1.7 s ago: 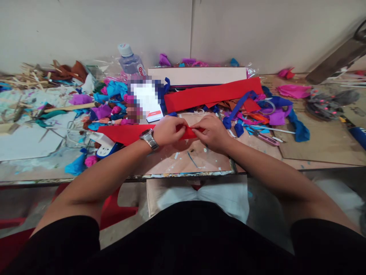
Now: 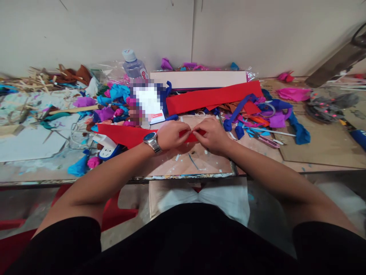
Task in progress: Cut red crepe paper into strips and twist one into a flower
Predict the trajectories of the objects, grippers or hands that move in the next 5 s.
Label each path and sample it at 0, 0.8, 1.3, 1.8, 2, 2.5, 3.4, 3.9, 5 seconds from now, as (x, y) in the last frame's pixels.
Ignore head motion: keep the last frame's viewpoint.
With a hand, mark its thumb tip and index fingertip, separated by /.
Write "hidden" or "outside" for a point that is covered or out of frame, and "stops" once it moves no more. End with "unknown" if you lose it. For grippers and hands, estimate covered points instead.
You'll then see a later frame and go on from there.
left hand: (190, 132)/(189, 134) (189, 135)/(189, 133) (189, 133)/(188, 137) (188, 133)/(188, 137) (187, 133)/(187, 137) (188, 129)/(185, 135) (182, 124)/(185, 127) (190, 129)/(189, 133) (192, 130)/(191, 132)

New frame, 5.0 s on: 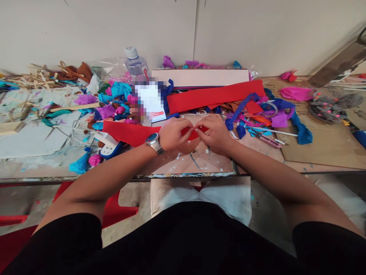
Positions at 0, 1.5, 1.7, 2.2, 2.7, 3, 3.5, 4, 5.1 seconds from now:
left hand: (193, 129)/(192, 131) (193, 131)/(193, 131) (193, 132)/(194, 132) (194, 132)/(194, 133) (188, 123)/(188, 124) (189, 123)/(188, 124) (189, 124)/(189, 126) (187, 123)/(188, 124) (186, 117)/(185, 120)
right hand: (196, 130)/(196, 130) (197, 131)/(198, 131) (198, 132)/(197, 132) (198, 132)/(197, 133) (201, 126)/(198, 122) (198, 131)/(194, 129) (195, 134)/(195, 132) stops

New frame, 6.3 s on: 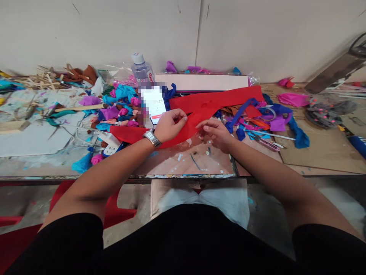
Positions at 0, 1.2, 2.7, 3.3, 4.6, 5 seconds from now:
left hand: (186, 118)/(185, 121) (186, 122)/(184, 125) (187, 128)/(186, 130) (188, 129)/(187, 130) (187, 127)/(186, 128) (187, 126)/(186, 128)
right hand: (203, 128)/(198, 129) (219, 109)/(214, 116) (208, 119)/(210, 118) (209, 118)/(210, 114) (214, 116)/(211, 112) (212, 116)/(211, 112)

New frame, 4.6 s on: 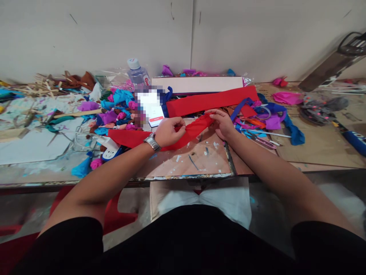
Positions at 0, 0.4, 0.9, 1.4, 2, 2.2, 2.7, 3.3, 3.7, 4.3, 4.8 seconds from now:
left hand: (184, 128)/(183, 130) (184, 128)/(183, 130) (184, 128)/(183, 130) (185, 129)/(183, 130) (185, 130)/(184, 131) (185, 130)/(184, 131) (186, 129)/(185, 131) (190, 134)/(191, 134) (190, 134)/(191, 135) (186, 135)/(188, 138) (187, 135)/(189, 138)
right hand: (209, 117)/(207, 113) (207, 116)/(207, 113) (207, 116)/(207, 112) (207, 114)/(208, 114) (205, 118)/(205, 117) (205, 119)/(205, 117) (206, 116)/(206, 114) (194, 132)/(191, 131) (194, 133)/(192, 134) stops

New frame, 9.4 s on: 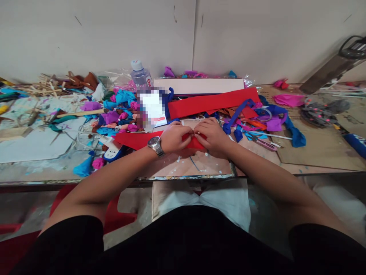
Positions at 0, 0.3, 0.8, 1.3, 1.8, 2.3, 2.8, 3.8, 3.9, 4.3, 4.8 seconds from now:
left hand: (191, 137)/(192, 137) (192, 137)/(193, 137) (188, 135)/(189, 135) (185, 133)/(187, 132) (181, 129)/(184, 127) (180, 128)/(184, 126) (191, 138)/(193, 139) (190, 137)/(190, 140) stops
right hand: (195, 136)/(194, 137) (195, 136)/(196, 136) (197, 135)/(198, 136) (199, 133)/(199, 134) (202, 131)/(202, 132) (202, 131)/(203, 132) (196, 137)/(197, 138) (196, 136)/(194, 137) stops

